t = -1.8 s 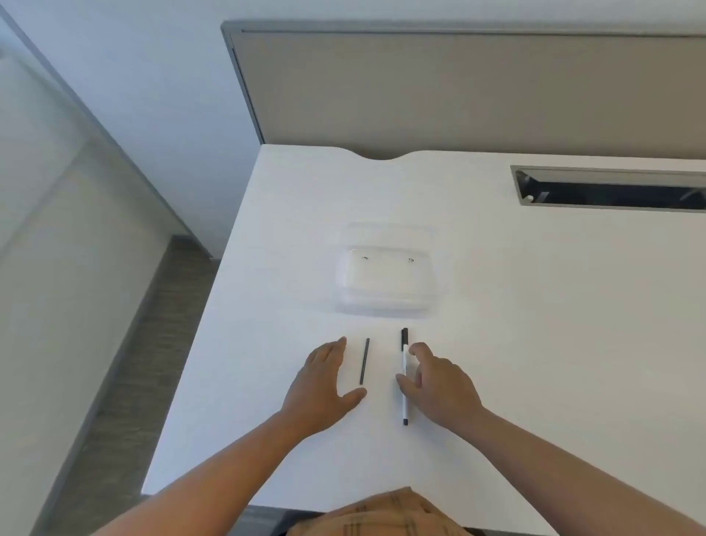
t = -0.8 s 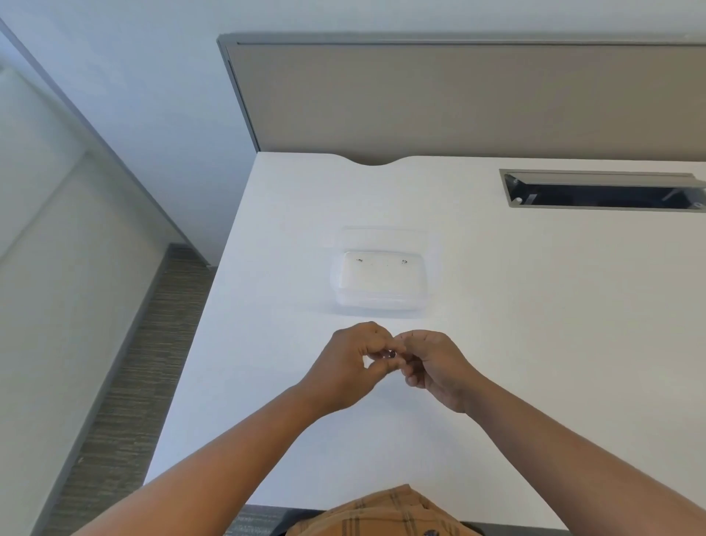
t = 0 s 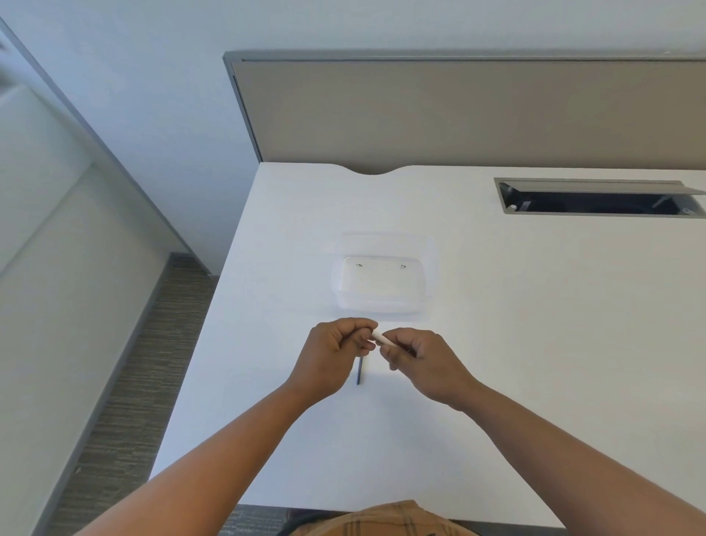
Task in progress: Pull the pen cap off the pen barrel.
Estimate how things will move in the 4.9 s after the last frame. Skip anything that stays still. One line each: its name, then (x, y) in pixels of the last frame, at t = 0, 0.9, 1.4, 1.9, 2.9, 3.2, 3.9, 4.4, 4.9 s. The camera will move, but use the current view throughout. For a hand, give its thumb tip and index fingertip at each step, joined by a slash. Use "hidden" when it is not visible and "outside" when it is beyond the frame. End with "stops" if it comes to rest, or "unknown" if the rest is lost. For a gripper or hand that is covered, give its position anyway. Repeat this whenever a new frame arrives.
white pen barrel with black end: (385, 341) (416, 349) (429, 363) (428, 368) (407, 353) (409, 334) (419, 328) (436, 320) (425, 317)
short black pen cap: hidden hidden hidden hidden hidden hidden hidden (368, 337) (346, 328)
left hand: (363, 332)/(375, 329) (367, 352)/(365, 366) (374, 361)/(354, 373) (372, 365)/(351, 377) (359, 347)/(364, 347) (356, 342)/(360, 342) (365, 345)/(370, 356) (347, 343)/(359, 352) (334, 335)/(341, 342)
right hand: (383, 345)/(376, 350) (377, 346)/(385, 357) (387, 361)/(396, 377) (393, 373)/(393, 385) (395, 358)/(389, 345) (386, 351)/(390, 347) (406, 326)/(404, 332) (423, 320)/(423, 319) (415, 323)/(417, 324)

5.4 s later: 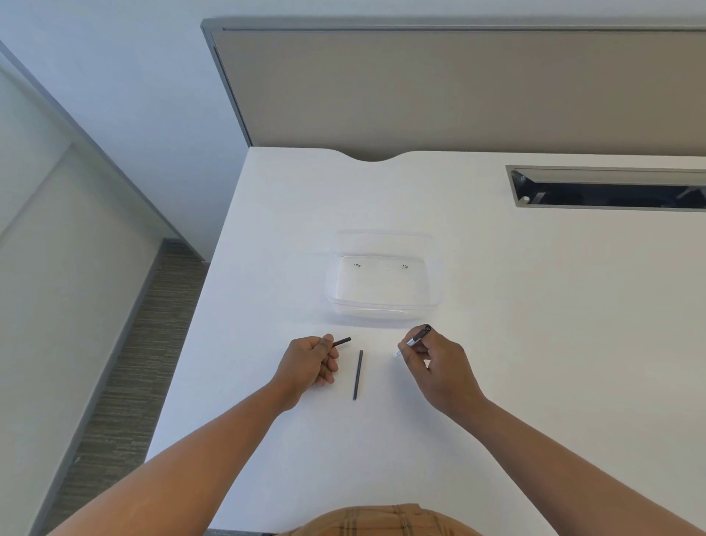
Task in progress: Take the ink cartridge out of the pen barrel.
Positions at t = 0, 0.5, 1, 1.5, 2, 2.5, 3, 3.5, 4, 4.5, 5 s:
white pen barrel with black end: (414, 340) (419, 347) (434, 341) (458, 345) (455, 345) (416, 341) (400, 341) (399, 343) (400, 342) (394, 346) (382, 344)
short black pen cap: (341, 341) (349, 344) (403, 366) (420, 366) (419, 367) hidden hidden hidden hidden hidden hidden
left hand: (328, 335)/(334, 358) (338, 341)/(342, 361) (399, 369)/(399, 370) (423, 379)/(413, 377) (430, 383)/(408, 386) (344, 372)/(344, 331) (337, 400)/(340, 332) (336, 401)/(340, 331) (338, 401)/(340, 332) (342, 395)/(341, 333) (376, 364)/(381, 369)
right hand: (406, 345)/(409, 350) (409, 349)/(412, 354) (426, 343)/(426, 344) (450, 347)/(451, 350) (445, 349)/(446, 351) (405, 345)/(411, 351) (391, 347)/(399, 354) (392, 350)/(396, 357) (390, 345)/(392, 351) (387, 350)/(397, 356) (382, 355)/(387, 356)

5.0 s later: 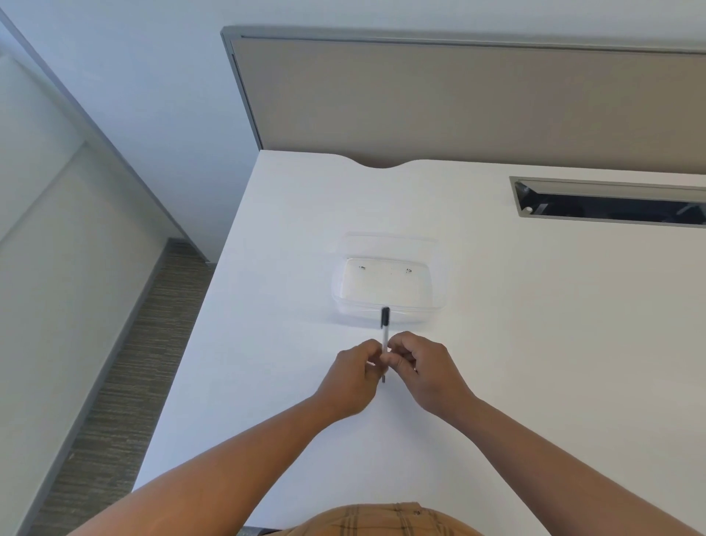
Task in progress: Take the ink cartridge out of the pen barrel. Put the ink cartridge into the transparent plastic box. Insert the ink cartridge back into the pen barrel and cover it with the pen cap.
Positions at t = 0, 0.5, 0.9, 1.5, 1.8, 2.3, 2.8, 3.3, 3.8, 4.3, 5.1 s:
white pen barrel with black end: (385, 344) (350, 333) (346, 359) (336, 371) (323, 370) (322, 359) (326, 348) (324, 347) (314, 370) (305, 389) (331, 371)
thin dark ink cartridge: hidden hidden hidden (396, 374) (392, 370) (403, 301) (387, 305) (384, 314) stops
thin dark ink cartridge: (360, 374) (360, 374) (360, 374) (360, 374) (360, 374) (360, 374) (360, 374) (360, 374) (360, 374) (364, 377) (390, 337)
left hand: (378, 364)/(384, 368) (372, 360)/(372, 362) (377, 380)/(364, 373) (357, 371)/(366, 371) (348, 369)/(357, 368) (343, 356)/(353, 352) (346, 344)/(352, 340) (343, 342)/(349, 339) (332, 363)/(341, 360) (324, 381)/(333, 379) (341, 365)/(349, 364)
right hand: (385, 355)/(390, 355) (382, 373)/(384, 369) (395, 371)/(390, 376) (386, 381)/(383, 377) (402, 376)/(394, 382) (406, 302)/(397, 300) (398, 300)/(394, 302) (393, 287)/(390, 290) (382, 340)/(383, 346) (364, 378)/(375, 384) (392, 340)/(394, 343)

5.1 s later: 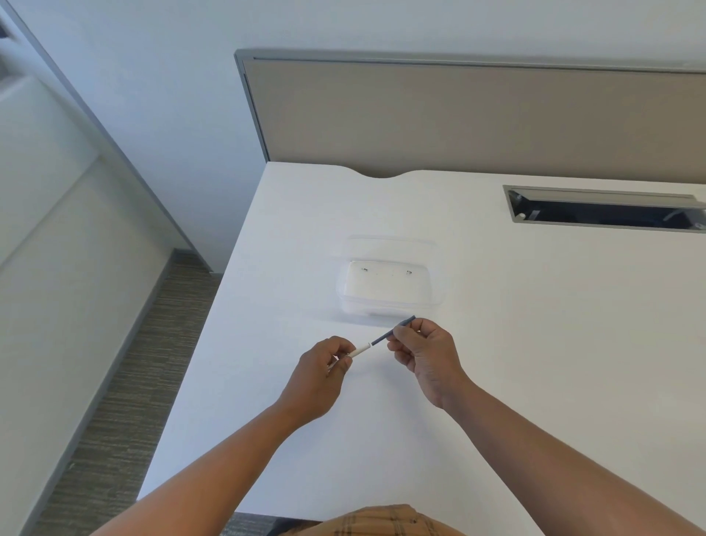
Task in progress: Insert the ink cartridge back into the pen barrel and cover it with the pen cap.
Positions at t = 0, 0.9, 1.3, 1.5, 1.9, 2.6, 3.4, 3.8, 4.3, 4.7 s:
white pen barrel with black end: (336, 362) (343, 363) (344, 362) (343, 359) (348, 353) (350, 356) (347, 351) (341, 355) stops
short black pen cap: hidden hidden hidden hidden hidden (420, 366) (392, 336) (394, 342) (398, 346) (402, 351)
left hand: (346, 357)/(354, 356) (351, 357)/(359, 357) (354, 354)/(362, 355) (355, 351)/(361, 352) (357, 345)/(361, 345) (359, 350)/(362, 352) (354, 347)/(363, 346) (356, 349)/(366, 349) (359, 352)/(370, 353) (368, 354)/(377, 352)
right hand: (394, 333)/(396, 335) (398, 332)/(400, 334) (384, 344)/(383, 336) (393, 342)/(394, 331) (403, 341)/(402, 332) (426, 378)/(430, 381) (405, 344)/(399, 340) (409, 344)/(398, 341) (411, 345)/(398, 345) (405, 356)/(399, 352)

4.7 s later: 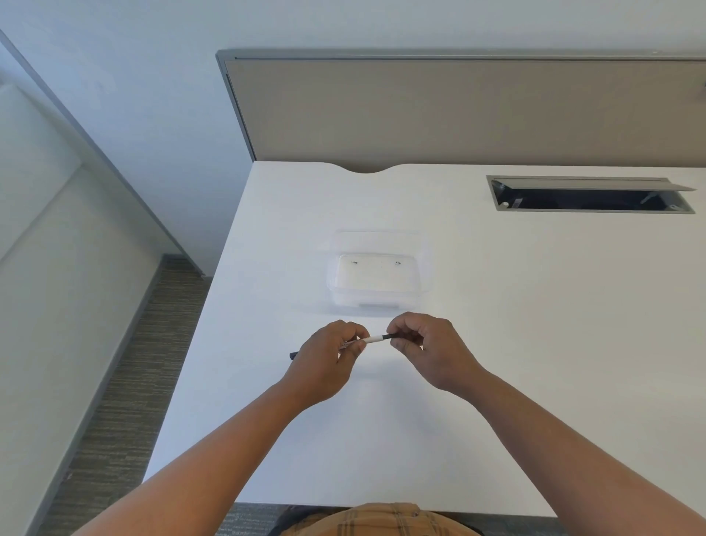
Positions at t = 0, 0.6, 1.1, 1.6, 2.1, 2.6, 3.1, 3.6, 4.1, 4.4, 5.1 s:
white pen barrel with black end: (338, 346) (339, 347) (342, 345) (344, 346) (344, 345) (344, 345) (345, 346) (346, 346) (349, 341) (352, 341) (354, 338)
left hand: (360, 341)/(368, 339) (367, 341)/(374, 347) (372, 339)/(377, 348) (376, 340)/(379, 350) (375, 340)/(376, 352) (374, 341)/(377, 351) (374, 340)/(377, 351) (375, 339)/(378, 353) (380, 334)/(382, 349) (385, 338)/(372, 352) (385, 337)/(373, 352)
right hand: (395, 341)/(389, 337) (390, 341)/(392, 355) (391, 338)/(393, 355) (391, 337)/(395, 361) (393, 330)/(395, 361) (393, 338)/(401, 362) (394, 338)/(397, 355) (396, 340)/(393, 348) (400, 340)/(396, 345) (399, 340)/(415, 366) (406, 339)/(415, 358)

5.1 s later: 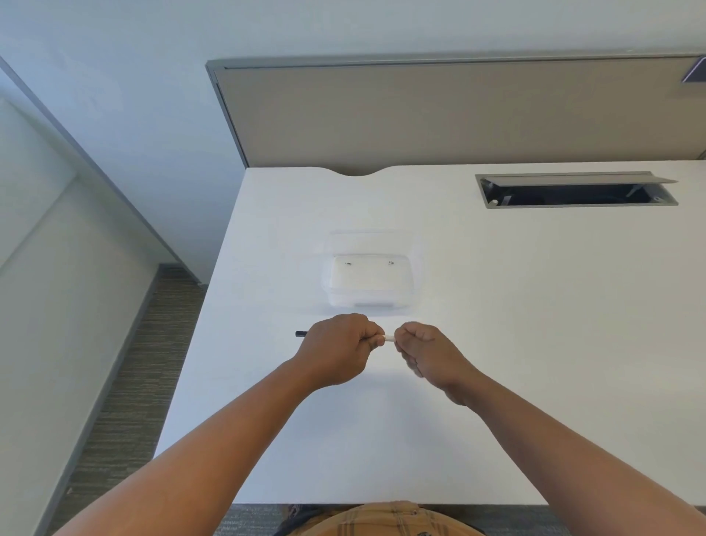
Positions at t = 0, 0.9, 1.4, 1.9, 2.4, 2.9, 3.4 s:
white pen barrel with black end: (349, 336) (350, 344) (352, 343) (355, 338) (365, 334) (370, 340) (372, 341)
left hand: (378, 333)/(368, 348) (379, 340)/(371, 358) (379, 335)/(366, 352) (382, 336)/(378, 347) (328, 334)/(341, 331) (335, 346)/(340, 344) (334, 346)/(341, 344)
right hand: (399, 335)/(408, 353) (398, 339)/(403, 358) (392, 335)/(402, 354) (392, 323)/(398, 352) (407, 333)/(409, 343) (408, 344)/(409, 342) (408, 345)/(408, 343)

